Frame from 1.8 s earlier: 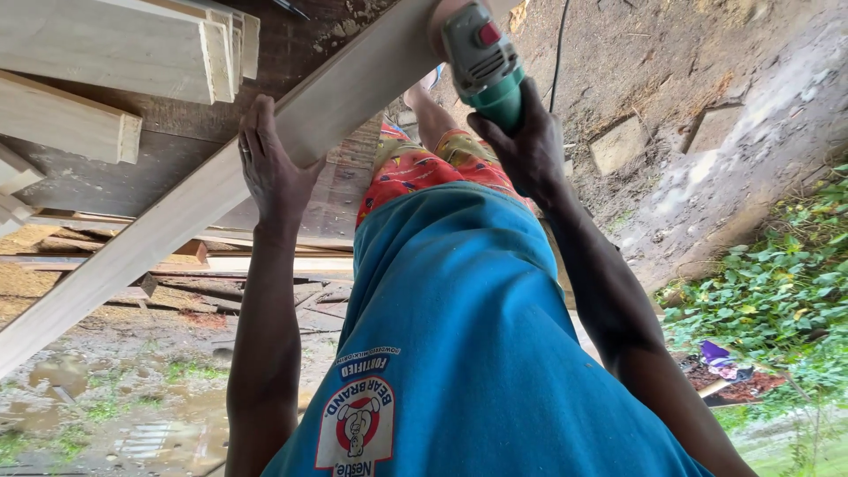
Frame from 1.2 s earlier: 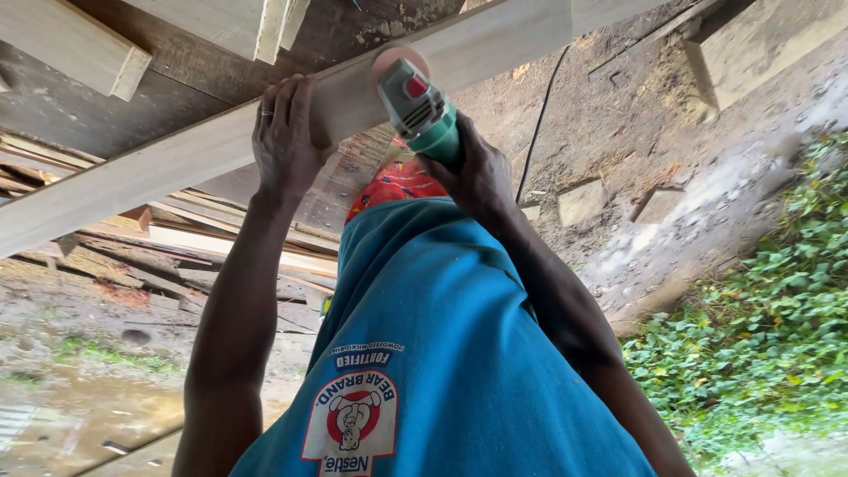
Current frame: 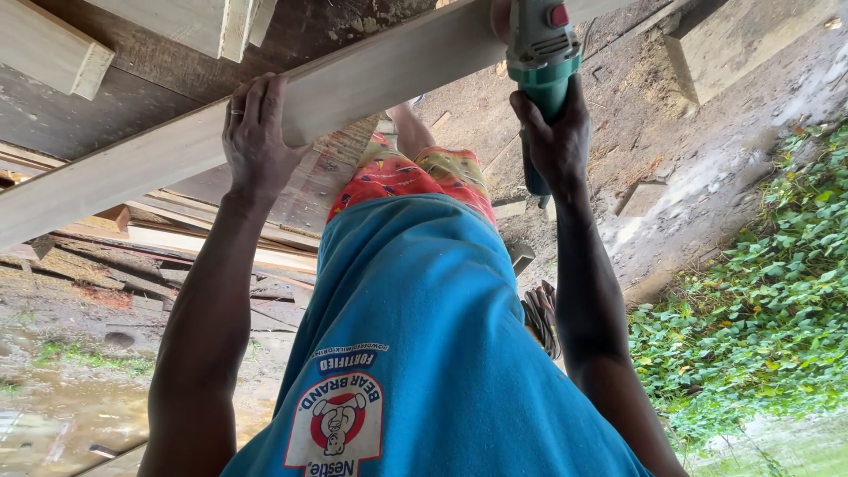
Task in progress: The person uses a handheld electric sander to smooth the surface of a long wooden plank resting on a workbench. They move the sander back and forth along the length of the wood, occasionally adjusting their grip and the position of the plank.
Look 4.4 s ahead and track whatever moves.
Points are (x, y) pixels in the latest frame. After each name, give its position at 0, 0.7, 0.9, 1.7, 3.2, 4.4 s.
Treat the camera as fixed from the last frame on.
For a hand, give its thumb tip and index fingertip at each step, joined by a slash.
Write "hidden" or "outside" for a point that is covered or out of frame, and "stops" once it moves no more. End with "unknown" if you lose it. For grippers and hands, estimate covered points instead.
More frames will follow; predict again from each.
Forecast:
green and grey electric sander: (543, 56) (458, 97) (422, 110) (519, 54) (403, 126) (366, 119)
long pale wooden plank: (285, 113) (316, 97) (320, 95) (365, 68) (256, 117) (262, 113)
left hand: (317, 143)/(278, 72) (328, 141)/(283, 65) (312, 136)/(307, 73) (312, 131)/(309, 63) (289, 140)/(251, 85) (299, 133)/(251, 81)
right hand: (516, 98)/(537, 85) (446, 148)/(477, 116) (421, 162)/(452, 115) (500, 100)/(521, 74) (393, 175)/(429, 147) (373, 173)/(403, 131)

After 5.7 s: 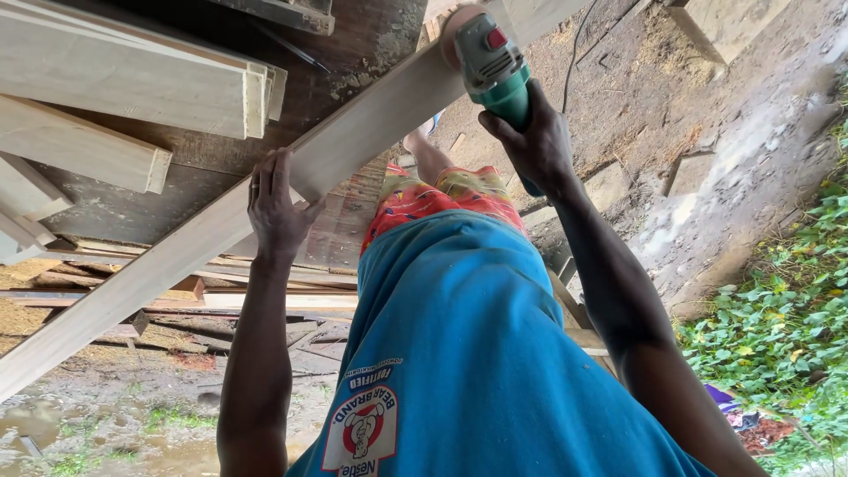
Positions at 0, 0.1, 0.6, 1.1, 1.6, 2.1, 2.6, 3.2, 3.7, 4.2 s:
green and grey electric sander: (493, 69) (501, 65) (525, 75) (457, 131) (418, 131) (574, 63) (591, 101) (587, 121) (607, 126) (595, 143)
short pale wooden board: (122, 80) (122, 80) (122, 80) (122, 80) (122, 80) (122, 80) (122, 80) (61, 75) (245, 215) (389, 130)
long pale wooden plank: (305, 170) (306, 167) (308, 168) (317, 171) (330, 165) (330, 168) (315, 169) (237, 237) stops
left hand: (324, 190)/(285, 150) (324, 192)/(285, 150) (327, 192)/(284, 149) (318, 193)/(290, 152) (324, 195)/(289, 152) (333, 186)/(299, 141) (358, 178)/(323, 123) (30, 52)/outside (236, 235)/(203, 179) (377, 179)/(343, 105)
right hand: (482, 118)/(504, 103) (490, 113)/(512, 100) (509, 122)/(529, 106) (447, 175)/(473, 145) (431, 178)/(449, 129) (542, 101)/(566, 91) (561, 134)/(581, 128) (562, 151)/(570, 143) (582, 160)/(589, 152) (565, 171)/(580, 171)

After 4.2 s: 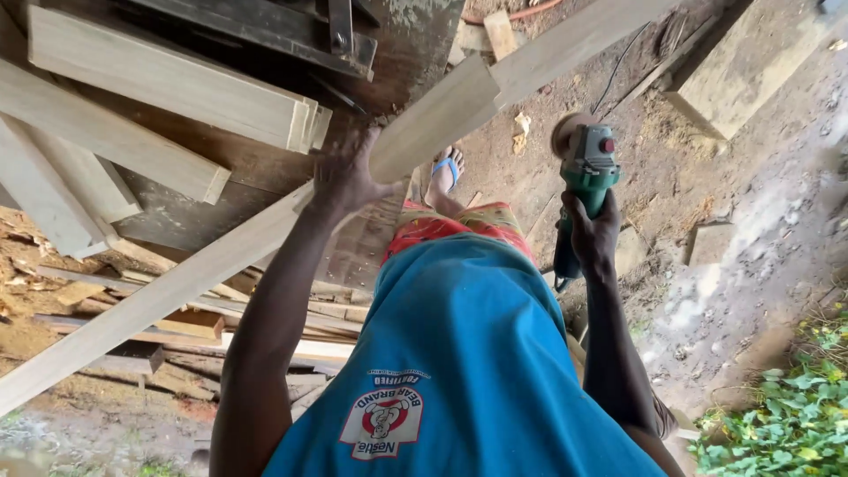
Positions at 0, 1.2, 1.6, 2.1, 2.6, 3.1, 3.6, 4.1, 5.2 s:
green and grey electric sander: (588, 168) (427, 182) (428, 170) (484, 145) (511, 132) (516, 135) (485, 149) (435, 174) (457, 148)
short pale wooden board: (411, 135) (406, 148) (403, 148) (398, 150) (401, 153) (404, 151) (396, 154) (385, 161) (383, 158)
left hand: (398, 194)/(376, 132) (384, 199)/(326, 162) (380, 192)/(326, 160) (382, 194)/(325, 162) (383, 194)/(326, 162) (385, 195)/(326, 163) (381, 199)/(321, 154) (375, 196)/(318, 173) (371, 207)/(317, 166)
right hand: (563, 191)/(577, 194) (432, 220)/(451, 187) (433, 209)/(453, 177) (478, 180)/(499, 163) (497, 160)/(514, 141) (502, 164)/(519, 150) (474, 183)/(494, 167) (435, 212)/(460, 194) (454, 183)/(475, 166)

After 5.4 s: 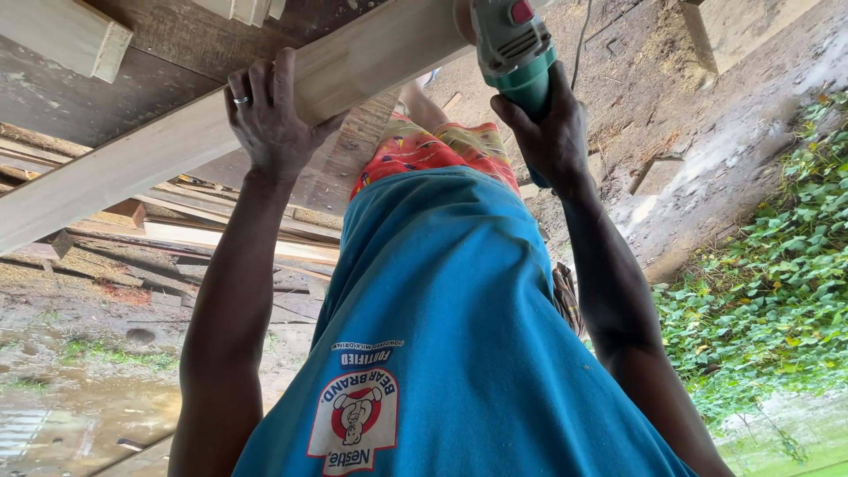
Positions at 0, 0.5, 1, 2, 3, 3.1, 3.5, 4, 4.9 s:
green and grey electric sander: (514, 50) (552, 43) (572, 54) (408, 80) (521, 27) (524, 29) (455, 76) (470, 68) (548, 44)
short pale wooden board: (391, 48) (397, 47) (397, 49) (409, 39) (404, 41) (405, 39) (404, 41) (398, 60) (399, 55)
left hand: (353, 111)/(285, 49) (353, 113)/(285, 48) (352, 112)/(285, 48) (356, 103)/(284, 55) (354, 113)/(282, 56) (354, 111)/(280, 54) (375, 102)/(310, 40) (368, 107)/(308, 52) (367, 108)/(304, 50)
right hand: (497, 102)/(526, 81) (526, 88)/(553, 57) (543, 98)/(564, 73) (412, 134)/(440, 81) (503, 86)/(529, 69) (504, 89)/(530, 74) (450, 133)/(483, 94) (463, 127)/(495, 90) (524, 91)/(549, 78)

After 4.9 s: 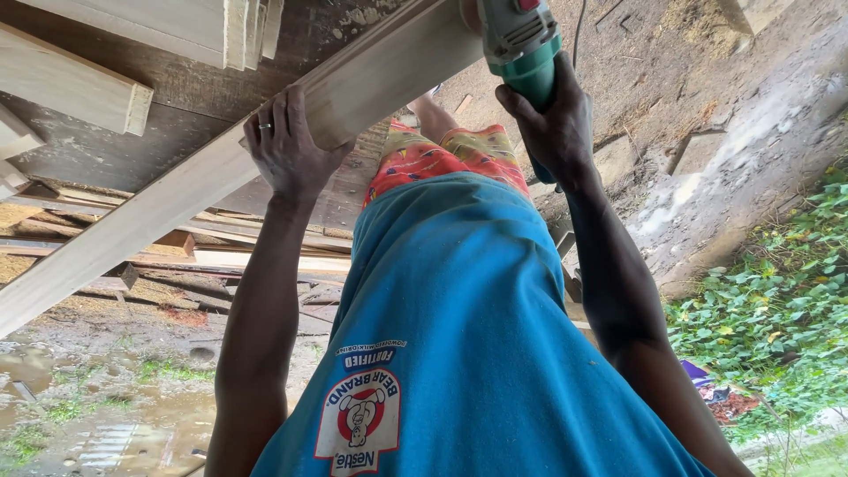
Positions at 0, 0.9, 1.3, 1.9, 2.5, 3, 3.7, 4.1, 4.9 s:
green and grey electric sander: (521, 42) (400, 110) (414, 101) (524, 47) (466, 121) (617, 152) (623, 123) (565, 112) (398, 116)
short pale wooden board: (384, 74) (407, 62) (406, 62) (399, 67) (406, 70) (423, 47) (375, 78) (385, 72) (375, 79)
left hand: (361, 128)/(295, 83) (346, 153)/(267, 97) (337, 150)/(291, 101) (340, 151)/(286, 102) (357, 160)/(289, 98) (411, 105)/(378, 27) (347, 132)/(347, 130) (379, 140)/(385, 172) (333, 154)/(268, 105)
right hand: (502, 92)/(528, 75) (409, 165)/(432, 112) (422, 158)/(444, 102) (505, 102)/(531, 78) (462, 173)/(491, 136) (580, 180)/(604, 176) (588, 156)/(608, 155) (536, 153)/(558, 141) (405, 166)/(429, 116)

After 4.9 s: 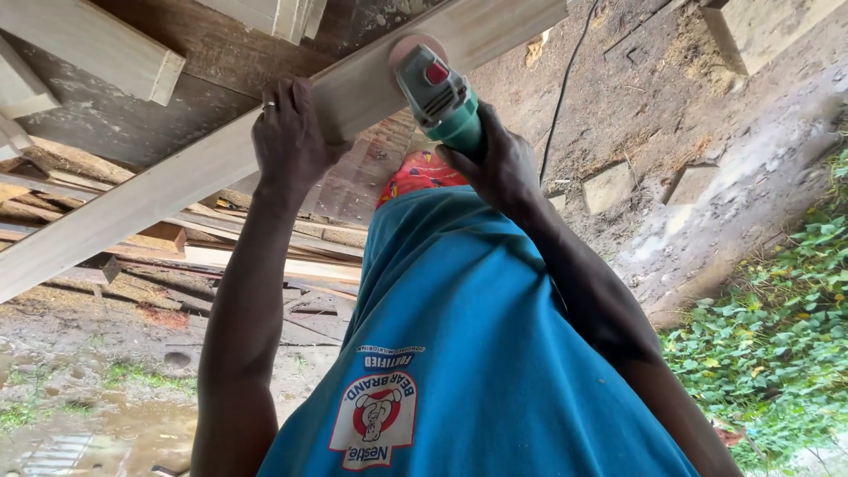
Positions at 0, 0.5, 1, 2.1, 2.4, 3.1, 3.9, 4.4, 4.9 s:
green and grey electric sander: (439, 98) (501, 60) (556, 40) (470, 109) (424, 133) (502, 102) (580, 71) (556, 82) (446, 113)
short pale wooden board: (411, 66) (407, 69) (411, 66) (406, 77) (408, 74) (396, 86) (402, 80) (397, 82) (410, 74)
left hand: (359, 140)/(301, 81) (364, 135)/(306, 75) (360, 137)/(343, 70) (367, 146)/(306, 57) (301, 95)/(288, 95) (310, 100)/(290, 109) (306, 99)/(291, 115) (304, 99)/(296, 103) (283, 110)/(295, 106)
right hand: (442, 150)/(468, 103) (489, 113)/(520, 93) (532, 83)/(563, 69) (466, 159)/(495, 123) (434, 177)/(456, 115) (495, 151)/(525, 130) (556, 111)/(575, 89) (531, 124)/(554, 96) (448, 163)/(473, 125)

